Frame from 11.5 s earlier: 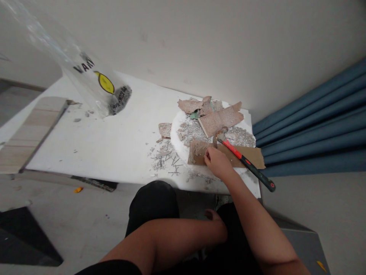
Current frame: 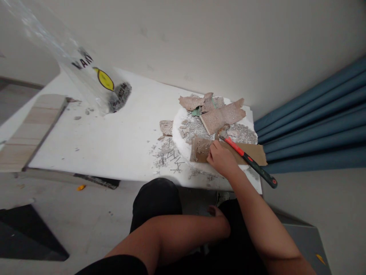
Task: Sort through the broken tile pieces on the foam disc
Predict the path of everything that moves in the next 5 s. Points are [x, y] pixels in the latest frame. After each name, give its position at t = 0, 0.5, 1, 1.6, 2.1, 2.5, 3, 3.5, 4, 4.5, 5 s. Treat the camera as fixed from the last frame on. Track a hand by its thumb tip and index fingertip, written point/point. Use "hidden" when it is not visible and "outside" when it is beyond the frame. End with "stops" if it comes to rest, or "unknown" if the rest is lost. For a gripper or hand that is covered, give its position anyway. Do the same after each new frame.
right hand: [210, 153]/[210, 152] [210, 153]/[210, 150] [211, 155]/[210, 150] [210, 153]/[209, 147] [209, 154]/[207, 146] [207, 153]/[206, 147] [210, 154]/[206, 147] [211, 155]/[206, 148] [210, 150]/[207, 148] [215, 148]/[212, 143] [216, 156]/[217, 159]

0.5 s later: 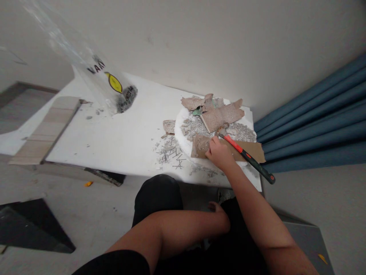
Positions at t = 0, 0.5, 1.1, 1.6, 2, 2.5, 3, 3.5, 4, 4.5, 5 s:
right hand: [209, 150]/[210, 147] [210, 151]/[210, 147] [210, 150]/[209, 144] [209, 150]/[207, 143] [207, 150]/[206, 144] [210, 150]/[206, 144] [210, 151]/[206, 145] [210, 147]/[207, 145] [214, 144]/[212, 140] [215, 151]/[216, 154] [201, 158]/[200, 149]

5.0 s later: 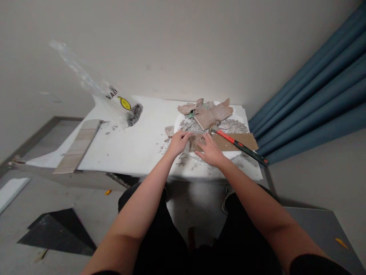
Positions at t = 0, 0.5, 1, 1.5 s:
left hand: [191, 133]/[191, 141] [193, 138]/[191, 143] [199, 145]/[194, 150] [197, 141]/[192, 147]
right hand: [197, 151]/[197, 145] [196, 158]/[196, 153] [207, 144]/[206, 143] [204, 155]/[200, 149]

